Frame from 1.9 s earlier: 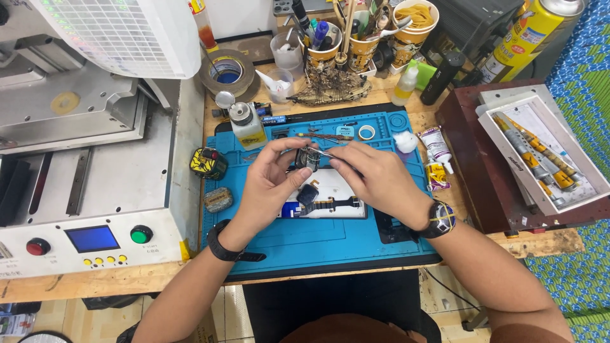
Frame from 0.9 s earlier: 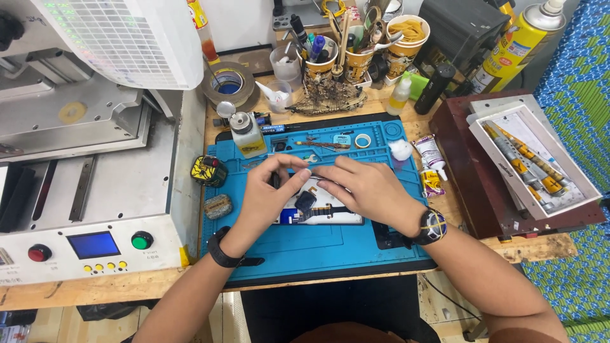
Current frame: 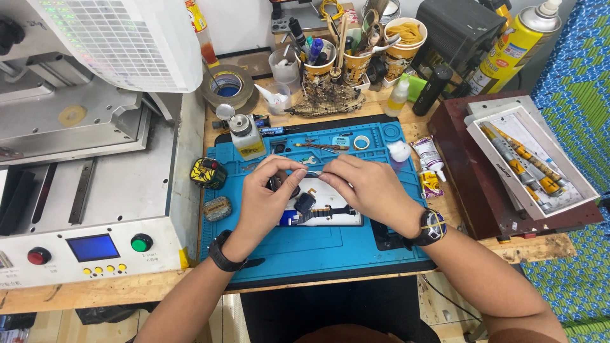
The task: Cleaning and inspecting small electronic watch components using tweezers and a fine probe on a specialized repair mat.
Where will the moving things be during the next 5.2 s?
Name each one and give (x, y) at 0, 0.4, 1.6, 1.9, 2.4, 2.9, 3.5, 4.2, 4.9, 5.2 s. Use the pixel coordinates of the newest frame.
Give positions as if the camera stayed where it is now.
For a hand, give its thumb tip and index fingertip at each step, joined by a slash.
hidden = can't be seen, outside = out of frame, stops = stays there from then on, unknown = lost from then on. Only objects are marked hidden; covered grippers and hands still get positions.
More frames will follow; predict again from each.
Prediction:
small dark smartwatch case: (277, 182) (278, 182) (276, 183) (275, 184) (276, 184) (279, 185) (291, 191) (291, 191) (296, 198) (298, 200)
metal tweezers: (332, 177) (332, 177) (338, 177) (338, 178) (338, 177) (338, 181) (343, 187) hidden hidden hidden
left hand: (302, 168)/(305, 167) (300, 166)/(304, 167) (294, 165)/(298, 168) (293, 165)/(298, 169) (294, 166)/(299, 168) (308, 175)/(308, 171) (315, 188)/(314, 183) (314, 186)/(314, 182) (317, 188)/(319, 184) (318, 191)/(319, 190)
right hand: (324, 176)/(322, 175) (324, 174)/(324, 177) (323, 173)/(323, 178) (322, 175)/(323, 176) (322, 174)/(324, 178) (324, 177)/(317, 174) (325, 184)/(325, 190) (325, 182)/(327, 189) (324, 188)/(327, 192) (324, 190)/(328, 195)

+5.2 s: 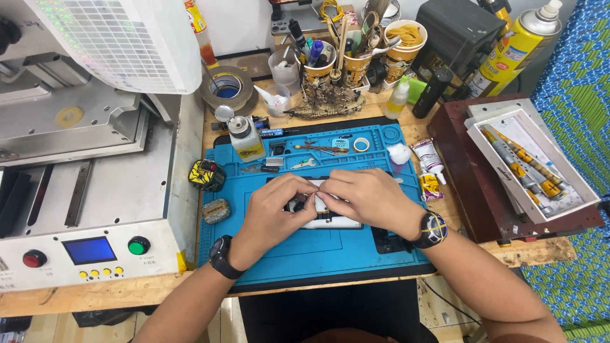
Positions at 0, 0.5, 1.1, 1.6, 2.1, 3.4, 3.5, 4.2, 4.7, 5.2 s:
right hand: (323, 192)/(327, 197) (323, 193)/(328, 198) (323, 193)/(329, 198) (323, 193)/(327, 198) (323, 191)/(327, 197) (325, 191)/(321, 187) (326, 191)/(322, 189) (329, 194)/(321, 194) (326, 194)/(325, 190) (326, 193)/(335, 195)

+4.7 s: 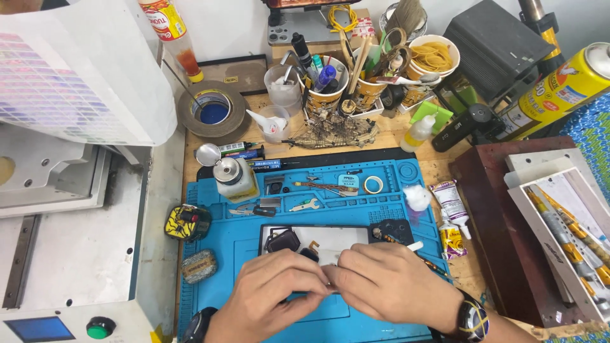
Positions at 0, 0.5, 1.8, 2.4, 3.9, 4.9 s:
metal tweezers: (376, 261) (387, 267) (390, 270) (392, 272) hidden hidden
left hand: (328, 290)/(325, 289) (324, 287)/(325, 295) (334, 300)/(325, 289) (333, 299)/(323, 291) (329, 288)/(327, 283) (324, 288)/(317, 285)
right hand: (336, 282)/(333, 272) (336, 282)/(347, 281) (339, 294)/(342, 283) (338, 294)/(346, 285) (337, 279)/(325, 262) (341, 288)/(340, 281)

